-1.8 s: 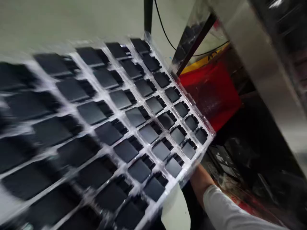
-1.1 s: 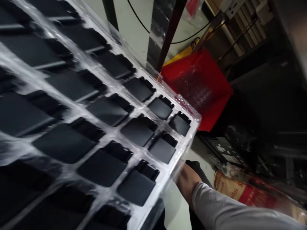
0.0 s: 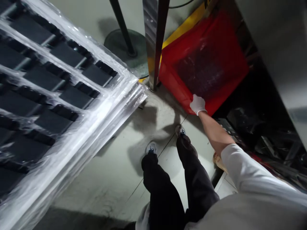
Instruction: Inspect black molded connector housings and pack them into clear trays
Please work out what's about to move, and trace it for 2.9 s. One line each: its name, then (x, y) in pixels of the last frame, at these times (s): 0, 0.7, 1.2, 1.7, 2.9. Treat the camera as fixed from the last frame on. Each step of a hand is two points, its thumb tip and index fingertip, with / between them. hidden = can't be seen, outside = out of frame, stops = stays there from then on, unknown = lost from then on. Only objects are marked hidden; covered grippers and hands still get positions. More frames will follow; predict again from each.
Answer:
red plastic bin: (204, 64) (184, 70) (160, 89) (167, 104) (181, 116)
empty clear plastic tray: (201, 67) (186, 73) (162, 104) (165, 117) (179, 136)
crumpled clear plastic film: hidden hidden (139, 95) (143, 110) (175, 106)
right hand: (192, 103)/(193, 100) (191, 114)/(190, 111) (164, 147)/(163, 147) (173, 160)/(172, 157) (207, 114)/(206, 102)

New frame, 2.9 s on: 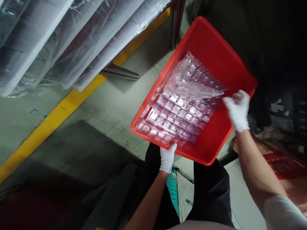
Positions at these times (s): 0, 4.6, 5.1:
red plastic bin: (194, 93) (152, 134) (152, 134)
empty clear plastic tray: (181, 105) (146, 95) (152, 94)
left hand: (176, 143)/(169, 138) (177, 103)/(176, 96) unknown

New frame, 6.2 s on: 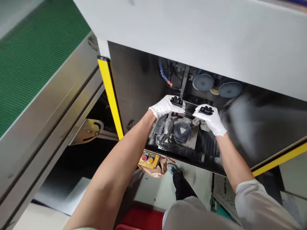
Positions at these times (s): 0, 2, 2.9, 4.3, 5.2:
black connector housing: (177, 101) (231, 104) (130, 153) hidden hidden
black connector housing: (206, 111) (233, 139) (135, 143) hidden hidden
black connector housing: hidden hidden hidden (144, 181) (164, 105)
black connector housing: hidden hidden hidden (171, 156) (199, 127)
left hand: (181, 108)/(178, 98) (200, 149)/(193, 151) (139, 149)/(135, 152) (143, 175)/(144, 173) (177, 111)/(171, 112)
right hand: (194, 110)/(196, 107) (224, 140)/(224, 143) (139, 142)/(137, 143) (167, 149)/(169, 151) (187, 121)/(190, 124)

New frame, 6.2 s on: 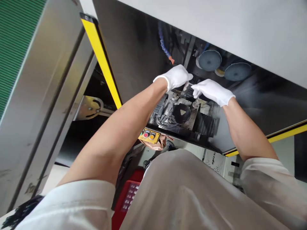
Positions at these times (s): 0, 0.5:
right hand: (190, 88)/(194, 95) (208, 79)/(209, 88)

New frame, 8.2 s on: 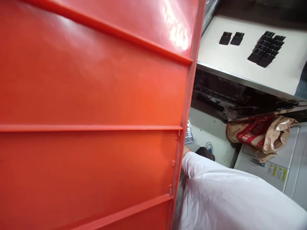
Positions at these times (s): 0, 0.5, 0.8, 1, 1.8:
red plastic bin: hidden (160, 140) (173, 137) (187, 138) (191, 134)

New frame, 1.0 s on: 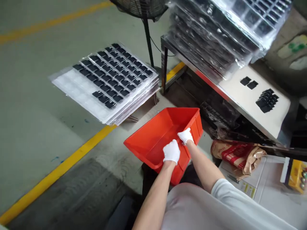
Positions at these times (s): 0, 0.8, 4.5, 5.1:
red plastic bin: (164, 142) (169, 139) (218, 100) hidden
right hand: (176, 134)/(185, 130) (196, 145)/(199, 140) unknown

